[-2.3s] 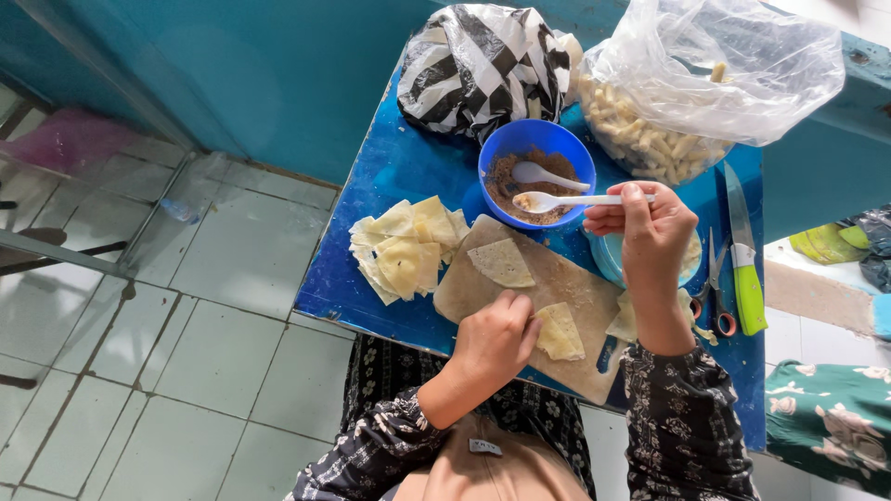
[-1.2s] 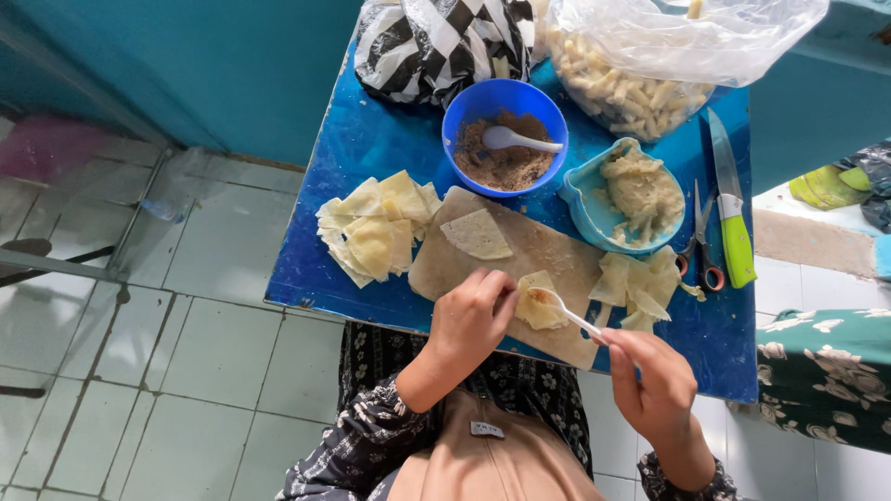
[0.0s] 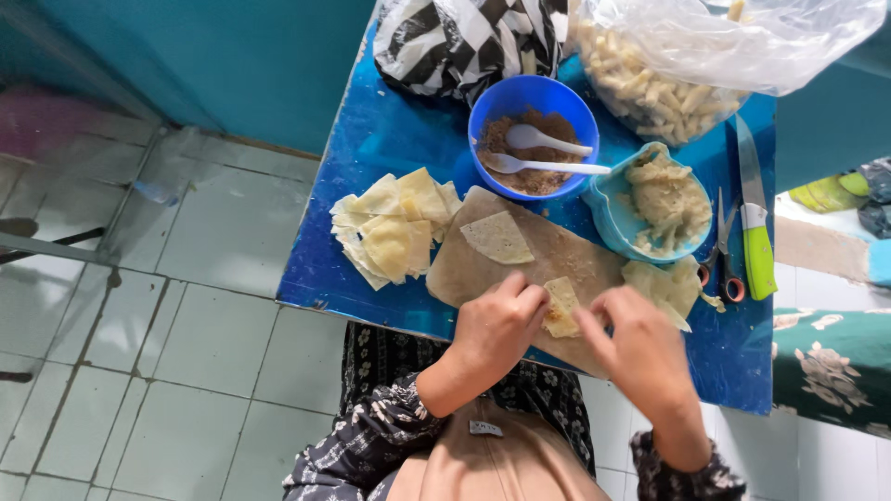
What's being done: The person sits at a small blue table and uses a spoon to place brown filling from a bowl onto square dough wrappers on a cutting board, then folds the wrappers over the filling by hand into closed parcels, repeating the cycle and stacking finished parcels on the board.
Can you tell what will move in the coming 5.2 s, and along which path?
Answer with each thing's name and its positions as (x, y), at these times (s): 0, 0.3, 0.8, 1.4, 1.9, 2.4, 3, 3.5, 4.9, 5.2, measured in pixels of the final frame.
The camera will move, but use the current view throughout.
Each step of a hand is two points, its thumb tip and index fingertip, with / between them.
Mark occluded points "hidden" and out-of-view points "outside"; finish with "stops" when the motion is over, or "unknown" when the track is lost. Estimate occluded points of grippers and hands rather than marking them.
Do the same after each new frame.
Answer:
left hand: (544, 306)/(540, 304) (542, 310)/(537, 305) (543, 309)/(546, 296) (532, 333)/(539, 316) (538, 313)/(536, 307) (545, 299)/(534, 294) (529, 316)/(535, 306) (550, 314)/(550, 272) (483, 249)/(473, 214) (489, 226)/(481, 222)
right hand: (579, 305)/(595, 304) (577, 325)/(583, 321) (564, 321)/(570, 304) (560, 321)/(567, 319) (559, 315)/(567, 309) (561, 309)/(566, 306) (556, 323)/(558, 310) (557, 325)/(561, 291) (524, 278)/(513, 254) (531, 274)/(516, 247)

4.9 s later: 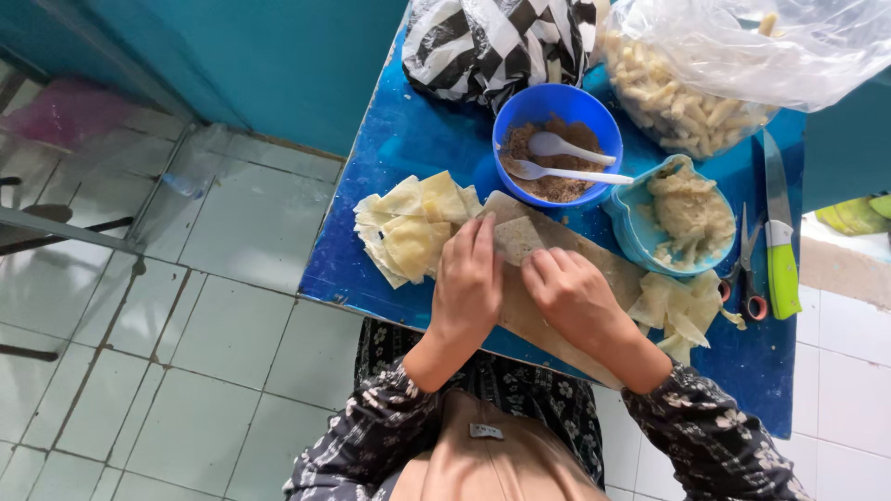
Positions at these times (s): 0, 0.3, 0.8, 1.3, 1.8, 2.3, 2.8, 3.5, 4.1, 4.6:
small stack of dough wrappers: (409, 245) (409, 245) (409, 245) (440, 190) (478, 145) (454, 389) (469, 398) (447, 404) (441, 417) (436, 410)
left hand: (499, 255)/(491, 220) (506, 233)/(498, 228) (432, 238)/(427, 215) (441, 233)/(431, 207) (438, 220)/(426, 190) (415, 317)/(488, 290) (470, 375)/(500, 327) (446, 367)/(475, 352) (434, 363)/(471, 369) (434, 365)/(472, 362)
right hand: (539, 286)/(529, 261) (546, 282)/(533, 255) (495, 242)/(483, 225) (485, 141)/(479, 141) (510, 107)/(500, 105) (503, 393)/(483, 362) (497, 389)/(495, 382) (524, 388)/(523, 381) (552, 490)/(555, 473) unknown

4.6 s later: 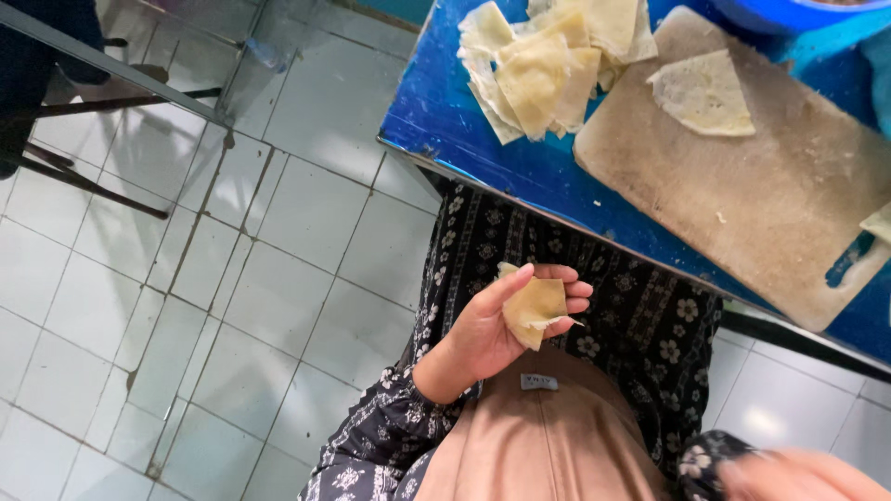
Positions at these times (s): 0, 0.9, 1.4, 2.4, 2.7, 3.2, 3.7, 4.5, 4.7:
small stack of dough wrappers: (535, 309) (551, 261) (627, 112) (626, 173) (572, 206) (605, 242) (622, 252) (603, 224) (615, 232)
thin translucent dough wrapper: hidden (616, 277) (684, 99) (695, 105) stops
torn pale wrapper scrap: hidden hidden hidden hidden (716, 154) outside outside stops
left hand: (524, 265)/(571, 269) (593, 271)/(599, 240) (649, 111)/(663, 55) (591, 155)/(633, 112) (572, 168)/(606, 146) (572, 175)/(664, 167) (629, 229)/(675, 172) (605, 225)/(633, 211) (612, 236)/(636, 219)

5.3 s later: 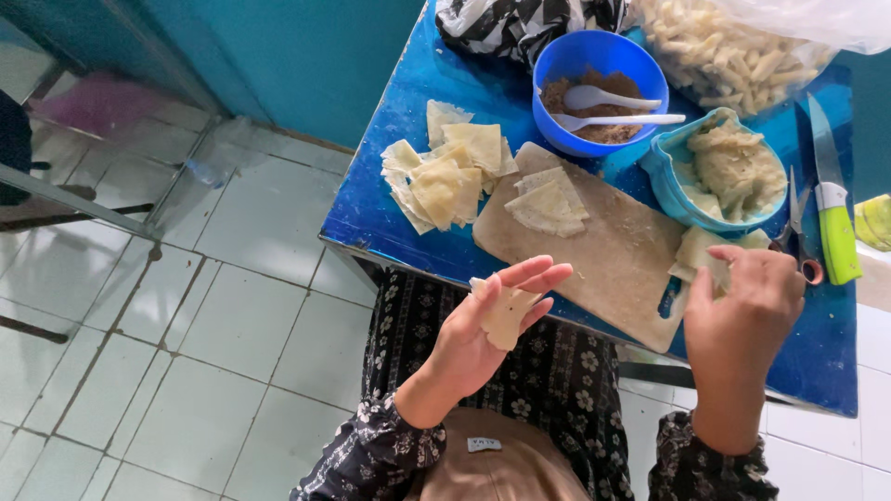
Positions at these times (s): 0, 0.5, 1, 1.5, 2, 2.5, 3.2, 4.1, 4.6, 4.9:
small stack of dough wrappers: (505, 313) (529, 307) (547, 222) (534, 227) (538, 236) (538, 236) (538, 236) hidden hidden hidden
small stack of dough wrappers: hidden hidden hidden hidden (484, 148) (480, 185) (487, 202) (515, 252) (504, 275) (506, 273)
left hand: (494, 275)/(548, 258) (523, 288)/(543, 265) (530, 235)/(530, 204) (517, 228)/(512, 213) (475, 210)/(465, 185) (445, 196)/(483, 178) (472, 195)/(494, 180) (524, 245)/(523, 237) (525, 266)/(512, 258) (521, 267)/(508, 263)
right hand: (696, 272)/(708, 256) (544, 303)/(549, 294) (561, 236)/(573, 203) (543, 208)/(545, 202) (496, 141)/(497, 138) (470, 214)/(475, 194) (524, 196)/(516, 200) (554, 258)/(546, 248) (559, 265)/(565, 237) (550, 257)/(557, 231)

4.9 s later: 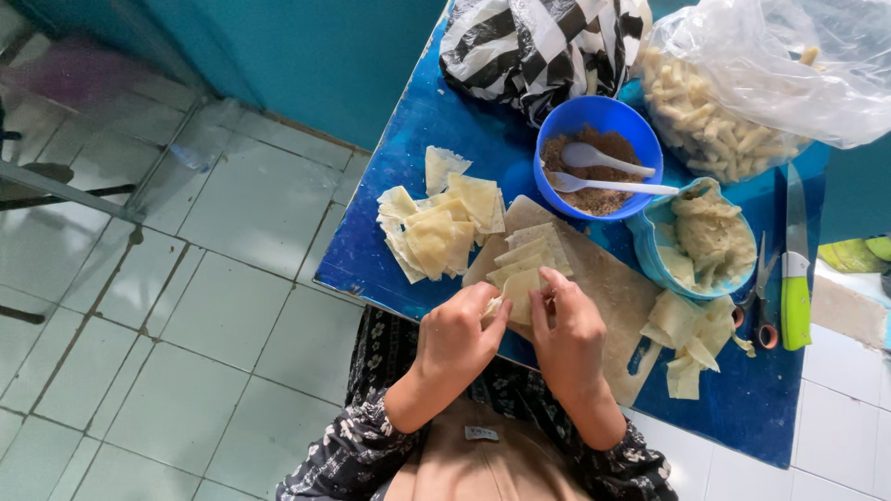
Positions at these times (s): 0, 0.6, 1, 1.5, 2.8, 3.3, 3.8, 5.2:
small stack of dough wrappers: (491, 308) (487, 305) (502, 313) (548, 319) (505, 327) (488, 301) (476, 307) (533, 334)
left hand: (506, 304)/(494, 298) (449, 281)/(504, 258) (484, 296)/(518, 266) (504, 286)/(557, 271) (500, 321)/(508, 306) (499, 304)/(490, 288) (454, 286)/(497, 268) (519, 336)/(518, 316)
right hand: (534, 294)/(543, 271) (488, 331)/(503, 307) (527, 316)/(533, 306) (682, 327)/(695, 306) (558, 339)/(557, 314) (533, 313)/(539, 310) (530, 322)/(529, 300) (549, 331)/(537, 324)

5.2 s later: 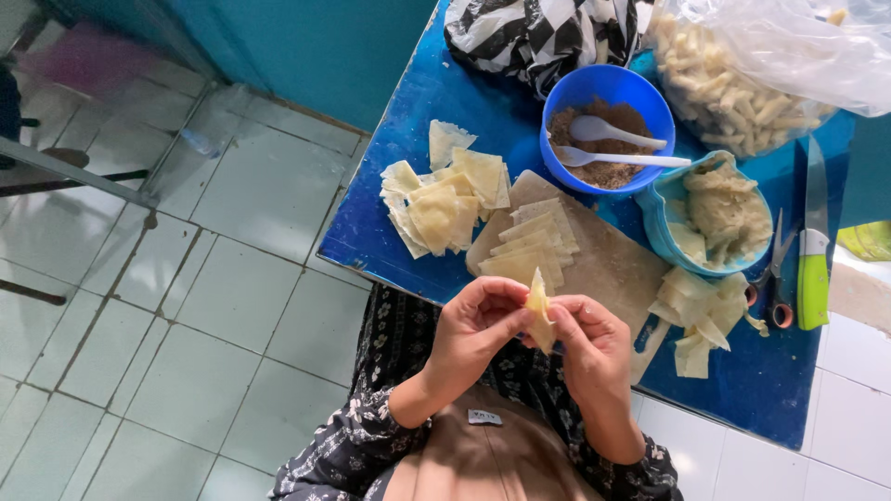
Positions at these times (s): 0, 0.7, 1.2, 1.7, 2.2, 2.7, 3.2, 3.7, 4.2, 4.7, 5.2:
small stack of dough wrappers: (539, 312) (542, 373) (577, 365) (531, 351) (511, 352) (519, 296) (509, 301) stops
torn pale wrapper scrap: (688, 242) (688, 242) (688, 242) (688, 242) (688, 242) (688, 242) (688, 242) (688, 242) (698, 253) (750, 231) (758, 213)
left hand: (525, 315)/(524, 296) (493, 354)/(498, 347) (432, 210)/(430, 199) (485, 306)/(523, 324) (501, 337)/(524, 311) (501, 280)/(499, 271) (500, 290)/(487, 269) (478, 265)/(462, 243) stops
right hand: (556, 311)/(544, 304) (591, 362)/(582, 354) (612, 345)/(595, 327) (554, 358)/(556, 348) (526, 347)/(527, 331) (531, 296)/(537, 288) (615, 304)/(628, 285) (679, 277)/(679, 257) (682, 277)/(695, 260) (726, 258)/(768, 230) (779, 248)/(781, 218)

